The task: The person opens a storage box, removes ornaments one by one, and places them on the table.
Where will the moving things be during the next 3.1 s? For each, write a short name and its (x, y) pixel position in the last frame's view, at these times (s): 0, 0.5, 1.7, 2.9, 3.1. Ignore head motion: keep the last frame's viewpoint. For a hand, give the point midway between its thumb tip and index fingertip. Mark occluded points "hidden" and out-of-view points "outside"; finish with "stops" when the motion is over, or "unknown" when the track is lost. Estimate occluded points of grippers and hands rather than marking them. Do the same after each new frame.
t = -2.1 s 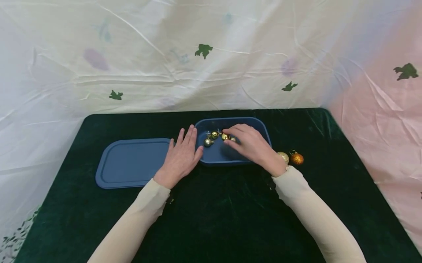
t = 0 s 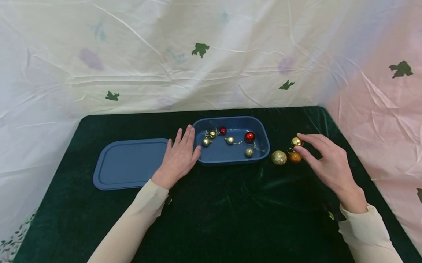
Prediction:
small shiny gold ball ornament: (297, 142) (307, 146) (307, 154) stops
right hand: (298, 143) (308, 146) (308, 153) (304, 150) (295, 148)

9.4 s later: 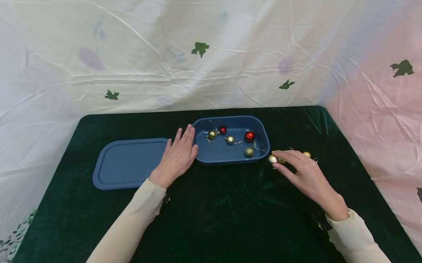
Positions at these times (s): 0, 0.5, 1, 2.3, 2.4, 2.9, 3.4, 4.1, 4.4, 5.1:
small matte champagne ball ornament: (272, 159) (269, 168) (267, 171) (267, 173) (267, 173) (267, 173) hidden hidden hidden hidden
right hand: (275, 161) (271, 170) (268, 171) (269, 172) (270, 171) (264, 160) (236, 145) (215, 135) (211, 134) (208, 136)

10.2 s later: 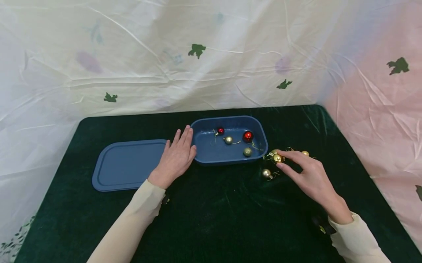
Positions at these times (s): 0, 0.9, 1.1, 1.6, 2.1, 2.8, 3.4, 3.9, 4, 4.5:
small shiny gold ball ornament: (278, 158) (278, 168) (279, 169) (279, 171) (278, 173) (278, 172) hidden hidden hidden hidden
right hand: (279, 159) (280, 169) (281, 170) (280, 172) (279, 173) (281, 170) (265, 161) (249, 153) (246, 151) (233, 144)

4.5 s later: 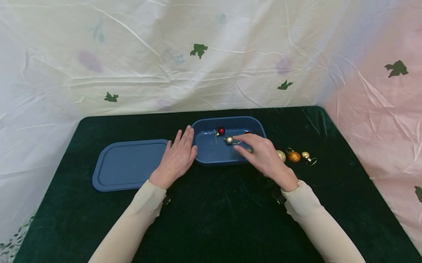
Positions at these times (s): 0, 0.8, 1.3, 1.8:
right hand: (234, 144) (227, 139) stops

